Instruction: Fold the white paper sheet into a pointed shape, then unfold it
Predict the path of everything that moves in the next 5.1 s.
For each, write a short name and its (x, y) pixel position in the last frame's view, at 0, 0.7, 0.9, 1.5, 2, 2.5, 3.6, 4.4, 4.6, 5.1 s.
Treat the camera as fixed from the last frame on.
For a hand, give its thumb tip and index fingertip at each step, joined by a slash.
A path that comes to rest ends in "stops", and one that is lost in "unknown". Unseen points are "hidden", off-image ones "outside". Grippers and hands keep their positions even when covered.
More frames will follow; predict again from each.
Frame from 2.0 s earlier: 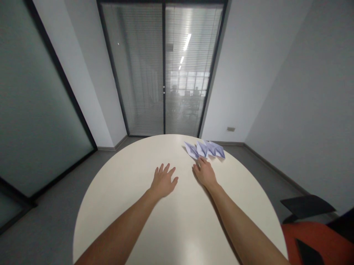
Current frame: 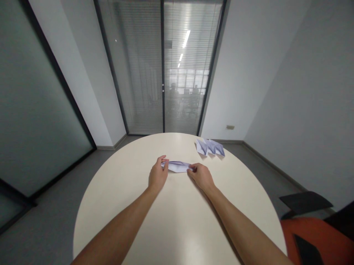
white origami paper: (178, 166) (178, 164) (180, 166) (190, 169) (182, 168) (186, 168) (180, 157) (187, 175) (183, 166) (187, 170)
left hand: (167, 162)/(166, 157) (163, 160)/(165, 159) (166, 162)/(168, 160) (183, 183)/(182, 163) (172, 164)/(173, 166) (176, 167)/(180, 165) (166, 159)/(171, 157) (173, 167)/(177, 165) (167, 164)/(173, 160) (168, 159)/(170, 155)
right hand: (190, 170)/(189, 168) (195, 160)/(191, 162) (198, 158)/(194, 161) (209, 155)/(205, 158) (199, 161)/(194, 162) (197, 165)/(195, 161) (202, 158)/(202, 157) unknown

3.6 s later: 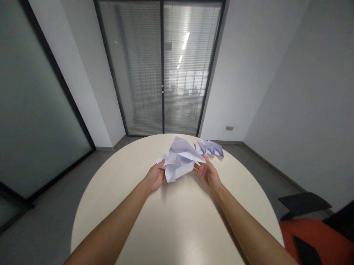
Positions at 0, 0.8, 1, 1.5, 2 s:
white origami paper: (180, 158) (187, 176) (183, 167) (186, 171) (171, 164)
left hand: (166, 160)/(171, 158) (173, 168)/(177, 166) (166, 165)/(172, 161) (167, 160)/(170, 156) (146, 151)/(147, 150)

